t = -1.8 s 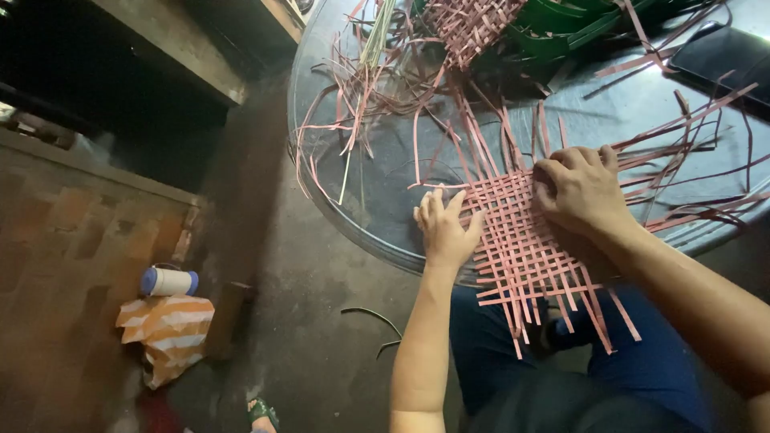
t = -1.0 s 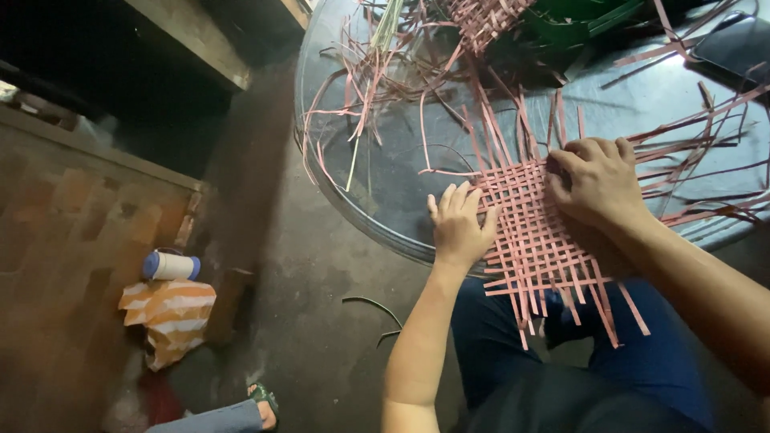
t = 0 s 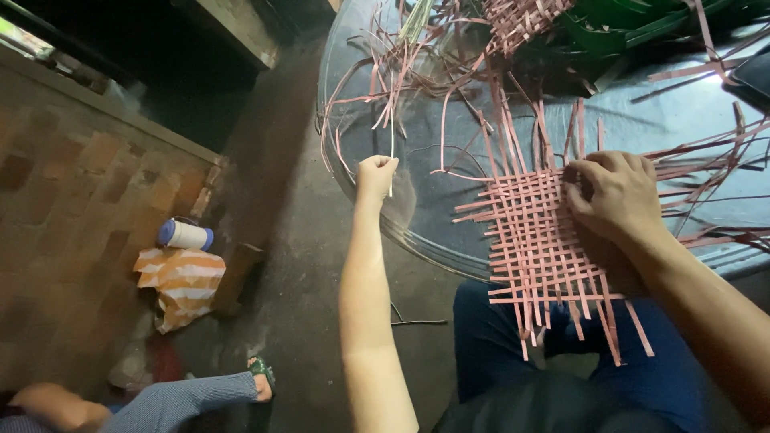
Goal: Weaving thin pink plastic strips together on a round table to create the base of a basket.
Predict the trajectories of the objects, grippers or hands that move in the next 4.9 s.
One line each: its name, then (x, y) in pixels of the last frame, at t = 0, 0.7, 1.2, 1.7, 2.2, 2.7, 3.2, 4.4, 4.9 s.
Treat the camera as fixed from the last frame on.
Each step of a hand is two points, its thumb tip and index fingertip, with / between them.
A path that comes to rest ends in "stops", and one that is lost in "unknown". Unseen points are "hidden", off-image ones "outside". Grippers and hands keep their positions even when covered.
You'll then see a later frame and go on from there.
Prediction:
pink woven basket base: (541, 236) (538, 237) (540, 236) (542, 237) (539, 236) (538, 235) (538, 236) (539, 261) (539, 261)
pale straw-colored strip: (392, 144) (391, 175) stops
thin pink plastic strip: hidden (391, 104) (390, 98) (300, 67) (382, 92) (426, 155) stops
long pink plastic strip: hidden hidden hidden (352, 143) (352, 143) (363, 120) (363, 124) (557, 242) (598, 248)
left hand: (395, 161)/(396, 172) (370, 133)/(360, 126) (372, 129)/(377, 135) (257, 89)/(276, 102) (333, 99)/(334, 102) (378, 154)/(371, 164) (367, 170)/(366, 168) (506, 260)/(508, 251) (496, 290)/(492, 294)
right hand: (564, 185)/(570, 167) (563, 188)/(567, 168) (565, 186)/(569, 166) (567, 186)/(569, 167) (566, 184)/(567, 169) (566, 185)/(570, 165) (563, 184)/(568, 165) (546, 244)/(526, 234) (666, 208)/(642, 207)

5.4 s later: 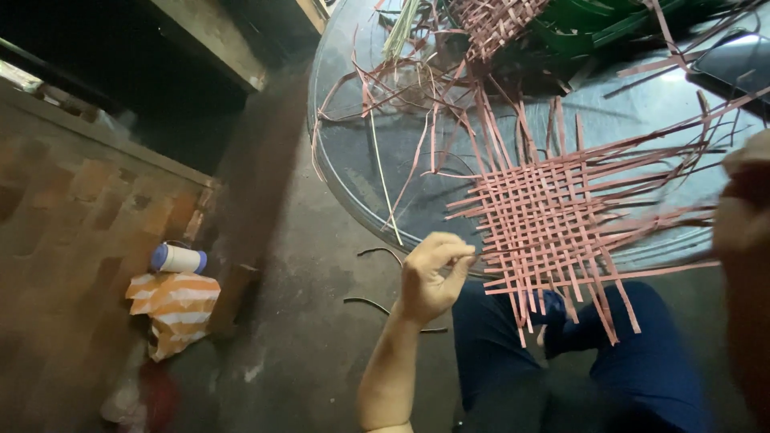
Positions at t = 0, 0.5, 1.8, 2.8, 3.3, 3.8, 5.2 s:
pink woven basket base: (540, 224) (553, 226) (566, 223) (566, 227) (571, 225) (572, 223) (565, 225)
long pink plastic strip: (727, 162) hidden (641, 158) (649, 110) (633, 111) (634, 118) (617, 119)
left hand: (475, 258)/(474, 251) (560, 202)/(556, 175) (571, 209)/(564, 179) (565, 174)/(565, 169) (573, 174)/(575, 158) (581, 176)/(579, 153) (570, 174)/(562, 158)
right hand: (743, 179)/(753, 174) (744, 160)/(743, 142) (597, 169)/(585, 156) (610, 107)/(602, 122) (615, 115)/(616, 114) (625, 122)/(620, 119) (600, 125)/(601, 123)

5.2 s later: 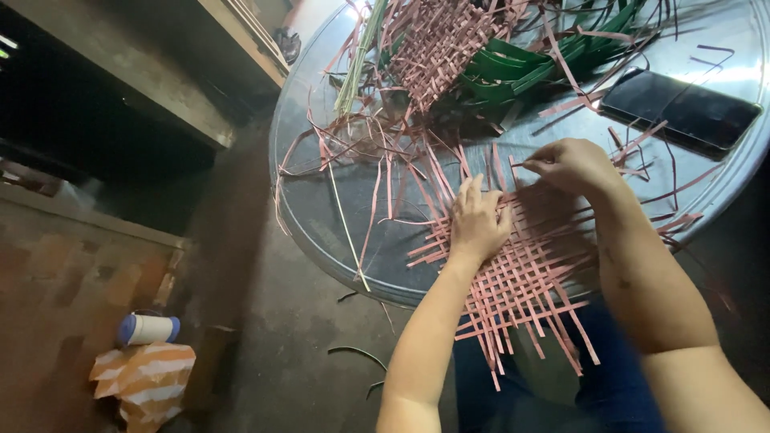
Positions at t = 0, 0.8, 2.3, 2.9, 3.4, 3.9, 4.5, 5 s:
long pink plastic strip: (532, 164) (543, 168) (525, 175) (524, 174) (517, 173) (523, 179) (521, 181) (518, 186)
left hand: (509, 210)/(499, 196) (505, 207)/(500, 192) (508, 198)/(503, 184) (488, 188)/(486, 194) (467, 182)/(466, 190) (506, 197)/(479, 169) (479, 183)/(461, 165) (478, 180)/(473, 166)
right hand: (525, 165)/(527, 162) (540, 167)/(534, 160) (517, 174)/(517, 175) (517, 159)/(520, 172) (537, 175)/(524, 172) (540, 178)/(523, 175) (557, 179)/(535, 181) (515, 174)/(510, 167)

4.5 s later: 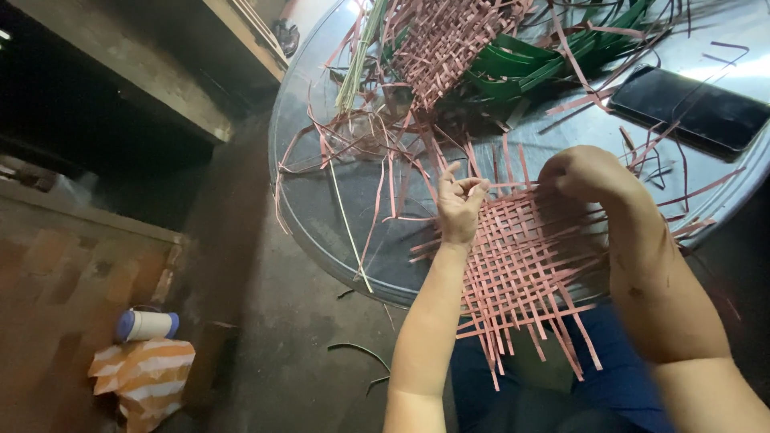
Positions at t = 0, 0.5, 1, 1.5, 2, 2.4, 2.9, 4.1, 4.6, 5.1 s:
long pink plastic strip: (527, 183) (523, 188) (521, 187) (515, 175) (508, 188) (506, 188) (507, 190) (534, 187) (521, 188) (536, 190)
left hand: (484, 184)/(466, 166) (483, 182)/(478, 167) (485, 197)/(479, 175) (500, 194)/(498, 187) (491, 190)/(483, 175) (478, 187)/(473, 178) (498, 197)/(495, 185) (502, 200)/(494, 198) (508, 203)/(493, 195) (511, 203)/(498, 201)
right hand: (563, 181)/(541, 183) (521, 176)/(515, 169) (512, 187)/(508, 185) (512, 173)/(513, 177) (515, 188)/(507, 182) (510, 188)/(507, 185) (518, 187)/(508, 186) (567, 182)/(549, 179) (537, 176)/(530, 168) (546, 218)/(541, 206)

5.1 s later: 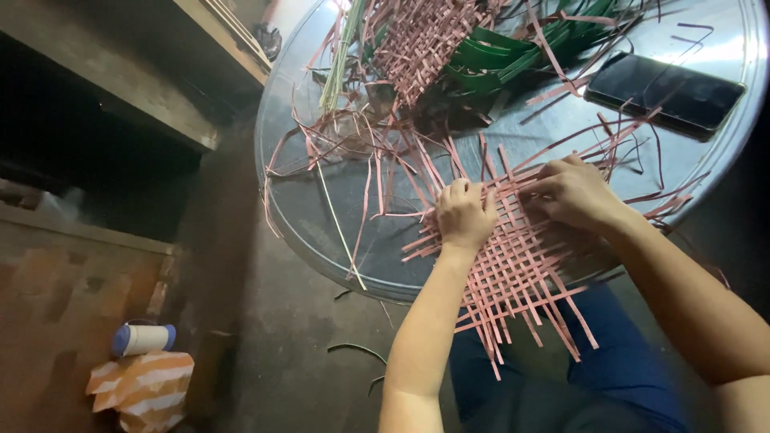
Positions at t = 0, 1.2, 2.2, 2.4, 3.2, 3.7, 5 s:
pink woven basket base: (505, 244) (503, 248) (503, 244) (504, 243) (504, 243) (504, 244) (489, 252)
long pink plastic strip: (517, 179) (516, 185) (506, 177) (526, 169) (529, 169) (519, 170) (473, 189)
left hand: (494, 193)/(481, 192) (508, 225)/(480, 191) (470, 206)/(460, 190) (472, 206)/(463, 191) (475, 208)/(465, 194) (479, 207)/(469, 196) (459, 197)/(459, 192)
right hand: (528, 207)/(523, 194) (518, 211)/(513, 199) (524, 174)/(516, 170) (540, 169)/(536, 164) (538, 162)/(531, 162) (517, 160)/(513, 156) (478, 194)/(478, 189)

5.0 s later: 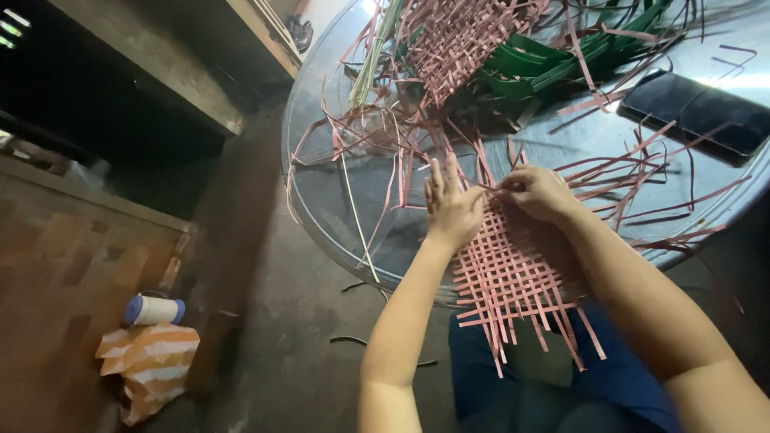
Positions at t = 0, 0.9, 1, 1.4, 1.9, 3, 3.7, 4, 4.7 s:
left hand: (481, 195)/(482, 190) (484, 188)/(481, 190) (487, 190)/(487, 191) (498, 181)/(491, 185) (498, 185)/(487, 182) (469, 189)/(471, 181) (486, 203)/(487, 193) (488, 206)/(488, 195) (494, 211)/(489, 196)
right hand: (499, 195)/(500, 190) (503, 191)/(501, 190) (503, 191)/(502, 189) (505, 191)/(502, 188) (506, 193)/(502, 189) (509, 192)/(499, 186) (508, 191)/(498, 189) (524, 174)/(516, 168) (506, 201)/(513, 188)

